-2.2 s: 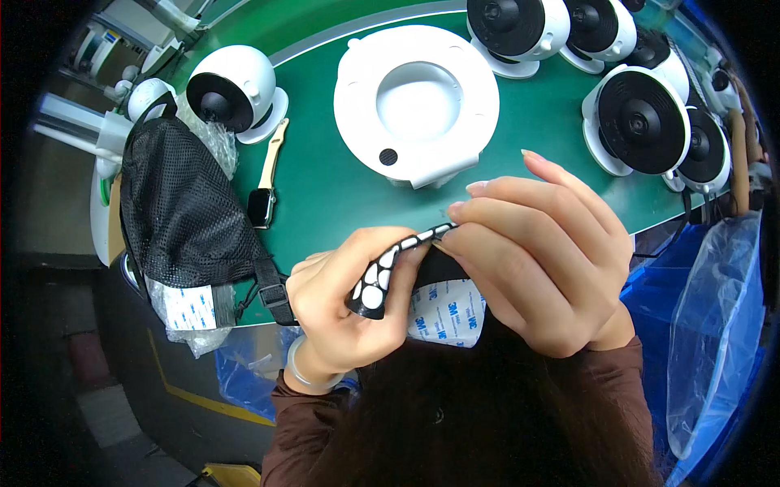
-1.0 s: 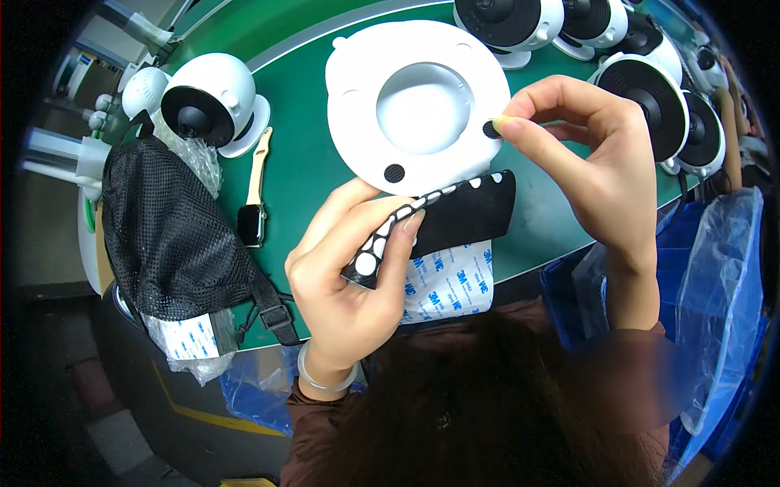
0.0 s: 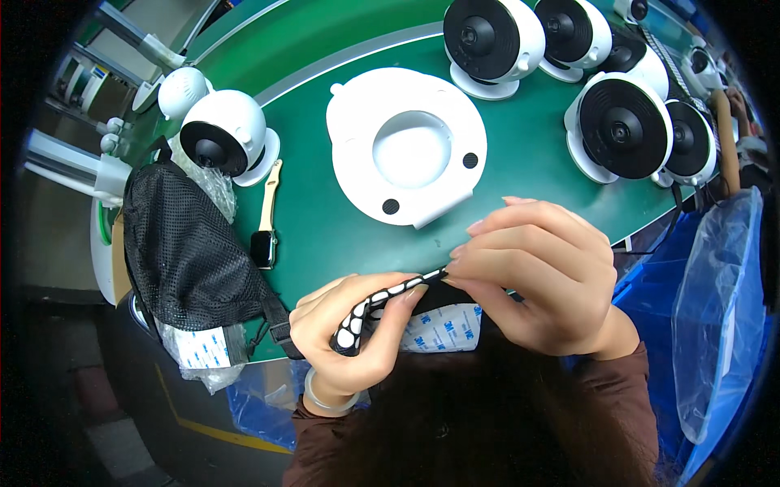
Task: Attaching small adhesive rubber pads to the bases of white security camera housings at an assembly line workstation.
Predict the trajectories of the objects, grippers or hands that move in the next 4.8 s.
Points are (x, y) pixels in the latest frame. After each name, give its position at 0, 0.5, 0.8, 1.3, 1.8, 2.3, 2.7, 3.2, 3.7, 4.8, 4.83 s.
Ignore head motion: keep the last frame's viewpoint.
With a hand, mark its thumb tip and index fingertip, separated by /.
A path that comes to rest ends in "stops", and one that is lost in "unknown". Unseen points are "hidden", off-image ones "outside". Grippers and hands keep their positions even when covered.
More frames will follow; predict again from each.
black adhesive pad sheet with 3M backing: (408, 298) (406, 265) (414, 250) (415, 247) (398, 279) (395, 293) (396, 287) (362, 263) (382, 255) (376, 262) (372, 260)
white camera housing: (406, 144) (406, 144) (405, 140) (406, 141) (404, 145) (404, 145) (404, 145) (404, 145) (412, 135) (435, 135) (430, 133)
left hand: (404, 294)/(402, 274) (378, 263)/(371, 254) (399, 252)/(392, 231) (401, 248)/(390, 229) (376, 284)/(371, 265) (397, 278)/(361, 275) (400, 273)/(364, 270) (356, 247)/(320, 210) (386, 243)/(343, 175) stops
right hand: (465, 275)/(466, 261) (507, 192)/(507, 181) (466, 91)/(470, 86) (458, 92)/(466, 86) (466, 260)/(454, 226) (463, 268)/(462, 256) (464, 256)/(458, 254) (421, 244)/(418, 230) (410, 141)/(408, 130) (364, 140)/(373, 122) (359, 130)/(372, 117)

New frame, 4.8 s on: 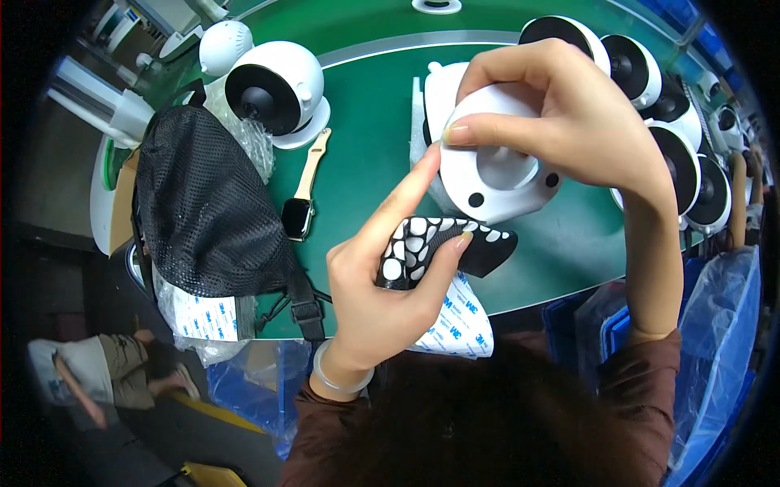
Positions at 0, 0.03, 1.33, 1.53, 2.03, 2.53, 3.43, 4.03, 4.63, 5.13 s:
black adhesive pad sheet with 3M backing: (445, 253) (439, 251) (428, 316) (433, 315) (420, 296) (435, 297) (464, 283) (464, 275) (484, 261) (479, 260)
white camera housing: (494, 140) (489, 137) outside outside outside outside hidden hidden hidden hidden
white camera housing: (225, 46) (225, 46) (225, 46) outside outside (724, 277) (588, 171) (542, 150) (537, 145) (531, 145)
left hand: (458, 237)/(432, 151) (452, 237)/(427, 153) (438, 313)/(432, 273) (436, 320)/(434, 292) (424, 291)/(411, 270) (422, 279)/(397, 270) (463, 261)/(440, 257) (470, 257)/(455, 246) (505, 248)/(499, 231) (507, 248)/(501, 231)
right hand: (463, 130)/(466, 114) (459, 118)/(465, 109) (335, 58)/(326, 49) (303, 69)/(301, 46) outside (533, 120)/(548, 88) (551, 213)/(545, 188) (547, 287)/(558, 288) (522, 179)/(528, 172) (521, 185)/(528, 177)

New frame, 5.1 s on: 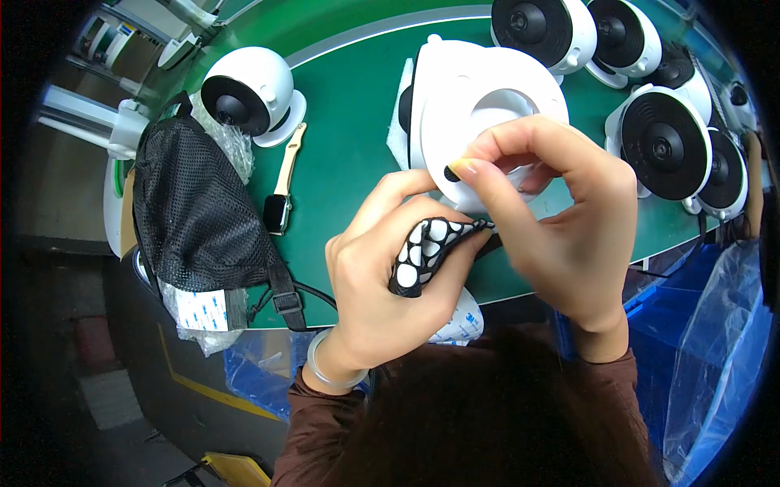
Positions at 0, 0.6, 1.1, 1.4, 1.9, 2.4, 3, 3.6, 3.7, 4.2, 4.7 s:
black adhesive pad sheet with 3M backing: (439, 250) (447, 280) (461, 289) (461, 299) (460, 279) (469, 242) (464, 245) (460, 247) (457, 256) (446, 281) (455, 282)
small black rubber pad: (452, 173) (436, 161) stops
small black rubber pad: hidden hidden hidden hidden hidden (547, 174) (527, 182) stops
left hand: (473, 236)/(461, 217) (424, 290)/(412, 263) (454, 288)/(441, 268) (459, 285)/(460, 271) (453, 261)/(444, 253) (450, 237)/(449, 214) unknown
right hand: (478, 165)/(483, 154) (517, 260)/(533, 243) (513, 283)/(530, 255) (506, 286)/(519, 269) (506, 268)/(515, 268) (559, 177)/(559, 168) (539, 182)/(545, 174) (551, 178)/(557, 167) (579, 185)/(581, 161) (495, 282)/(505, 246) (515, 279)/(519, 271)

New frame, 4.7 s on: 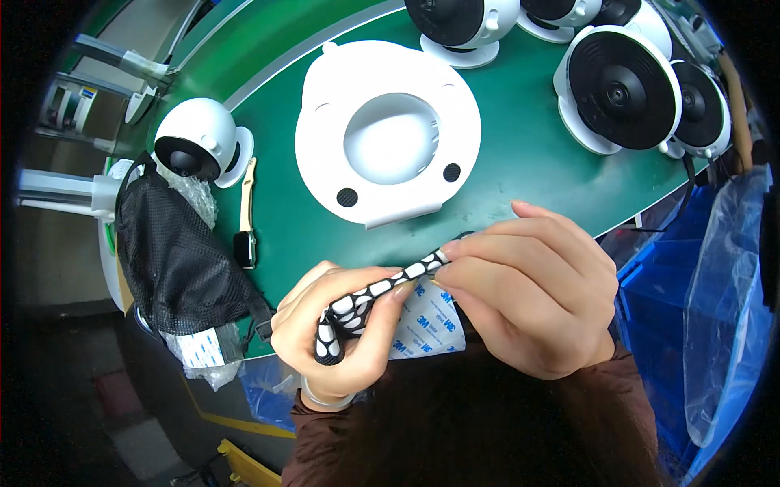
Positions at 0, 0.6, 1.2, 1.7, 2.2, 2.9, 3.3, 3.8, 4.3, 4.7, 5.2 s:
black adhesive pad sheet with 3M backing: (396, 292) (379, 265) (385, 256) (379, 259) (379, 256) (365, 260) (354, 270) (367, 318) (362, 303) (358, 296) (353, 288)
white camera housing: (388, 130) (388, 130) (384, 133) (373, 137) (374, 136) (363, 139) stops
small black rubber pad: (347, 197) (347, 197) (347, 197) (347, 197) (347, 197) (329, 222) stops
small black rubber pad: (452, 173) (452, 173) (452, 173) (452, 173) (452, 173) (427, 192) stops
small black rubber pad: hidden (499, 164) (449, 106) (438, 116) (439, 110) (416, 123) stops
left hand: (398, 286)/(386, 270) (363, 261)/(351, 241) (378, 256)/(369, 230) (379, 253)/(371, 226) (381, 252)/(371, 226) (368, 250)/(349, 232) (344, 271)/(323, 255) (385, 304)/(361, 291) (379, 290)/(367, 269) (369, 281)/(349, 265) (363, 271)/(337, 265)
right hand: (462, 278)/(458, 271) (516, 169)/(513, 158) (467, 98)/(470, 88) (445, 109)/(454, 99) (458, 106)/(465, 81) (428, 202)/(425, 177) (466, 208)/(459, 151) (432, 308)/(423, 274) (446, 281)/(431, 255) (441, 267)/(429, 256) (438, 258)/(420, 247)

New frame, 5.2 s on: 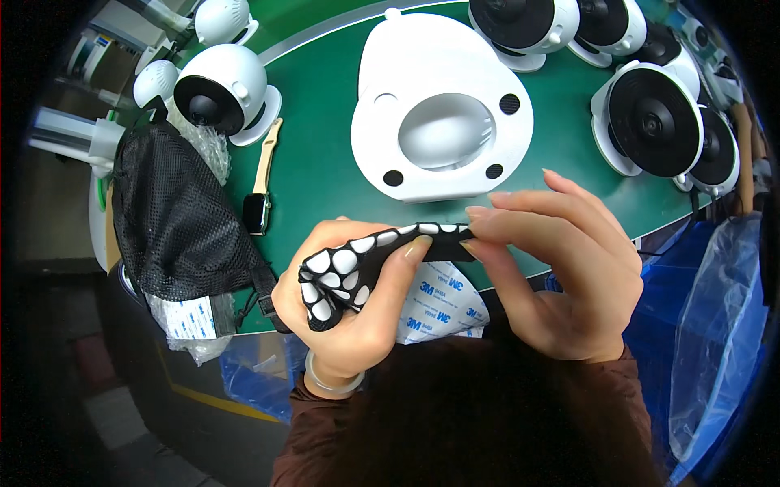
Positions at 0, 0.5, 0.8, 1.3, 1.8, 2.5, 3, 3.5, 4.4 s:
black adhesive pad sheet with 3M backing: (402, 262) (396, 228) (405, 221) (409, 220) (407, 221) (415, 215) (434, 222) (349, 270) (395, 293)
white camera housing: (440, 110) (442, 96) (434, 88) (431, 88) (430, 92) (437, 86) (433, 104) outside (247, 15)
small black rubber pad: (394, 178) (394, 178) (420, 174) (427, 178) (428, 179) (433, 169) hidden hidden hidden
small black rubber pad: (494, 172) (494, 172) (502, 171) (505, 169) (507, 167) (515, 160) hidden hidden hidden
small black rubber pad: (509, 103) (509, 103) (532, 105) (528, 103) (531, 100) hidden hidden hidden hidden
small black rubber pad: hidden (424, 107) (429, 102) (427, 119) (433, 107) (444, 95) hidden hidden hidden
left hand: (411, 245)/(387, 235) (417, 207)/(383, 153) (425, 204)/(404, 172) (431, 210)/(409, 172) (431, 212)/(408, 169) (432, 206)/(410, 169) (456, 208)/(430, 163) (352, 258)/(347, 233) (372, 336)/(368, 299)
right hand: (491, 242)/(487, 227) (462, 101)/(463, 84) (459, 91)/(465, 82) (454, 103)/(463, 92) (453, 99)/(463, 90) (467, 69)/(475, 37) (490, 97)/(491, 70) outside (278, 30)/(270, 37)

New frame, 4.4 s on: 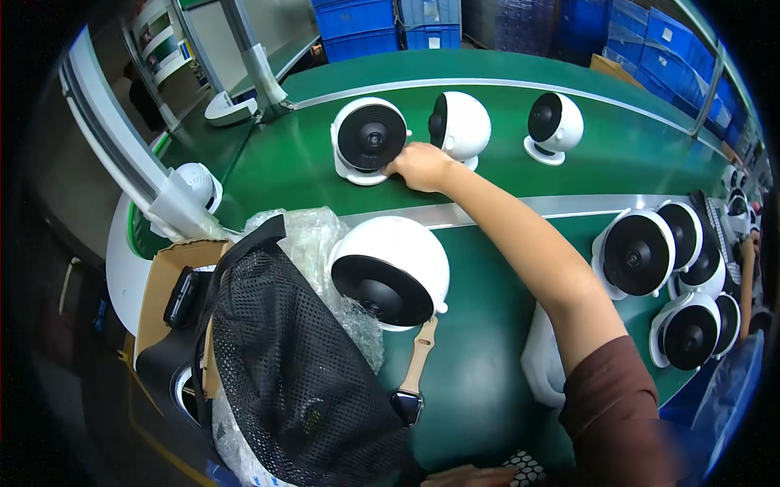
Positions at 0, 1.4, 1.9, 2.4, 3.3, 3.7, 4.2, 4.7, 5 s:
black adhesive pad sheet with 3M backing: (522, 469) (517, 458) (529, 451) (571, 461) (576, 473) (572, 477) (557, 450) (576, 436) (577, 433)
white camera housing: (369, 138) (538, 190) (538, 190) (538, 190) (538, 190) hidden hidden hidden hidden
white camera housing: (459, 125) (607, 367) (604, 363) (605, 362) (605, 362) (605, 362) (605, 362) (613, 363) (616, 366)
small black rubber pad: hidden hidden hidden hidden hidden hidden (598, 470) (591, 409) (589, 413)
left hand: outside/(506, 475) (518, 450)/(521, 434) (534, 441)/(534, 426) (569, 459)/(571, 442) (569, 463)/(574, 458) (565, 465)/(571, 459) (548, 449)/(547, 441) (572, 425)/(584, 413) (569, 427)/(584, 414)
right hand: (398, 172)/(385, 174) (621, 354)/(628, 332) (601, 366)/(608, 338) (601, 447)/(609, 429) (600, 454)/(609, 453) (596, 453)/(606, 451) (605, 456)/(611, 455) (603, 401)/(609, 396) (603, 401)/(608, 398)

